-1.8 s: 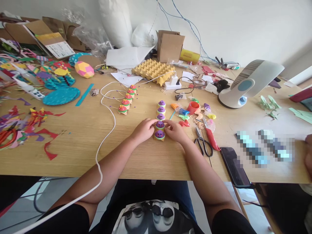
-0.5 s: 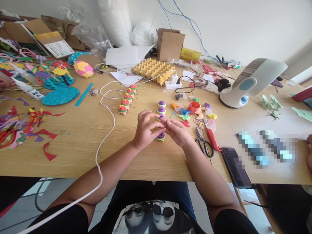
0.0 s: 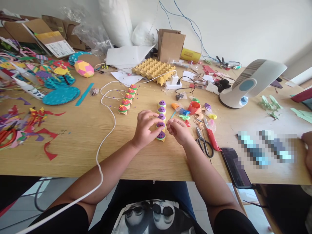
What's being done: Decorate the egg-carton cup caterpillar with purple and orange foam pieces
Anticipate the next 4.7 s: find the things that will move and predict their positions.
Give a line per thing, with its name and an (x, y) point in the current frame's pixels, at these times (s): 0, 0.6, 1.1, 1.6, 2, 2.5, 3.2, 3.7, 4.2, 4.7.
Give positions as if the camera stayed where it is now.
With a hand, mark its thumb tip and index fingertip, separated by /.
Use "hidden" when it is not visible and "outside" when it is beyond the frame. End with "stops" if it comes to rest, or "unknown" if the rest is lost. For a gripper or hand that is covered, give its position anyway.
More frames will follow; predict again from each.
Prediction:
left hand: (162, 126)/(162, 123) (157, 120)/(157, 117) (160, 123)/(161, 120) (164, 126)/(163, 122) (163, 125)/(164, 124) (163, 125)/(163, 125) (163, 126)/(164, 122) stops
right hand: (168, 120)/(169, 125) (170, 119)/(168, 126) (169, 119)/(167, 126) (165, 122)/(163, 131) (165, 124)/(164, 131) (164, 125)/(164, 128) (164, 124)/(163, 129) (166, 123)/(166, 128) (167, 125)/(164, 126) (165, 127)/(166, 126)

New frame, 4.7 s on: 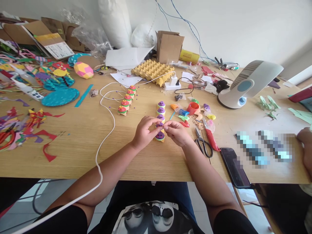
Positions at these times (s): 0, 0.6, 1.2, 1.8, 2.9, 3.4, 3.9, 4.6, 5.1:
left hand: (163, 126)/(162, 121) (156, 119)/(156, 117) (154, 117)/(153, 118) (150, 116)/(151, 120) (156, 119)/(155, 121) (157, 121)/(156, 122) stops
right hand: (164, 127)/(165, 126) (171, 119)/(171, 122) (173, 118)/(175, 121) (173, 116)/(173, 121) (170, 117)/(172, 126) (168, 121)/(168, 124) (167, 122)/(170, 124) (167, 122)/(167, 126) (168, 120)/(171, 127)

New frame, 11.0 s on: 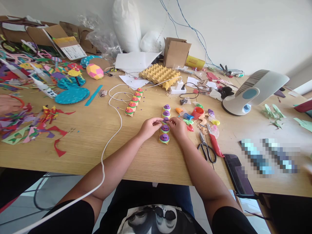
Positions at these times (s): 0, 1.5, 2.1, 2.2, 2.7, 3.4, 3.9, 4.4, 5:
purple-topped egg-carton caterpillar: (166, 123) (165, 125) (163, 127) stops
right hand: (167, 121)/(169, 123) (170, 126)/(167, 119) (168, 128)/(164, 122) (168, 128)/(164, 122) (168, 128)/(163, 122) (165, 129)/(164, 125) stops

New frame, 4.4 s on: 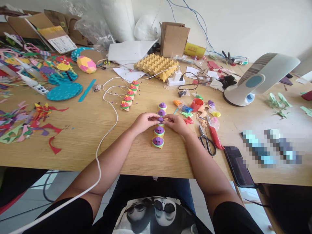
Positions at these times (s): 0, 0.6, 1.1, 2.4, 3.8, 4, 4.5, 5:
right hand: (162, 122)/(161, 119) (161, 122)/(161, 120) (163, 121)/(161, 120) (163, 124)/(161, 121) (184, 103)/(165, 103) (179, 104)/(162, 103) (180, 105)/(162, 105) (183, 105)/(164, 105)

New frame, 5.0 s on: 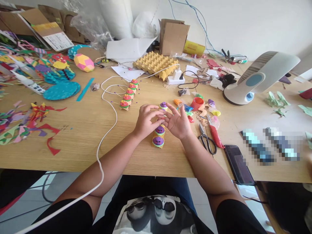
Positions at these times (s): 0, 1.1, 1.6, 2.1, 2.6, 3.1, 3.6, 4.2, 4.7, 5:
left hand: (163, 119)/(162, 114) (162, 118)/(163, 116) (161, 117)/(162, 115) (157, 114)/(159, 112) (159, 116)/(161, 114) (165, 121)/(165, 120) (161, 117)/(161, 114) (165, 120)/(164, 116) stops
right hand: (183, 104)/(164, 104) (164, 117)/(164, 119) (171, 111)/(171, 109) (177, 106)/(176, 116) (174, 107)/(172, 118) (165, 113)/(168, 126) (165, 114)/(165, 117) (165, 113)/(167, 124) (167, 113)/(165, 123) (164, 116)/(164, 120)

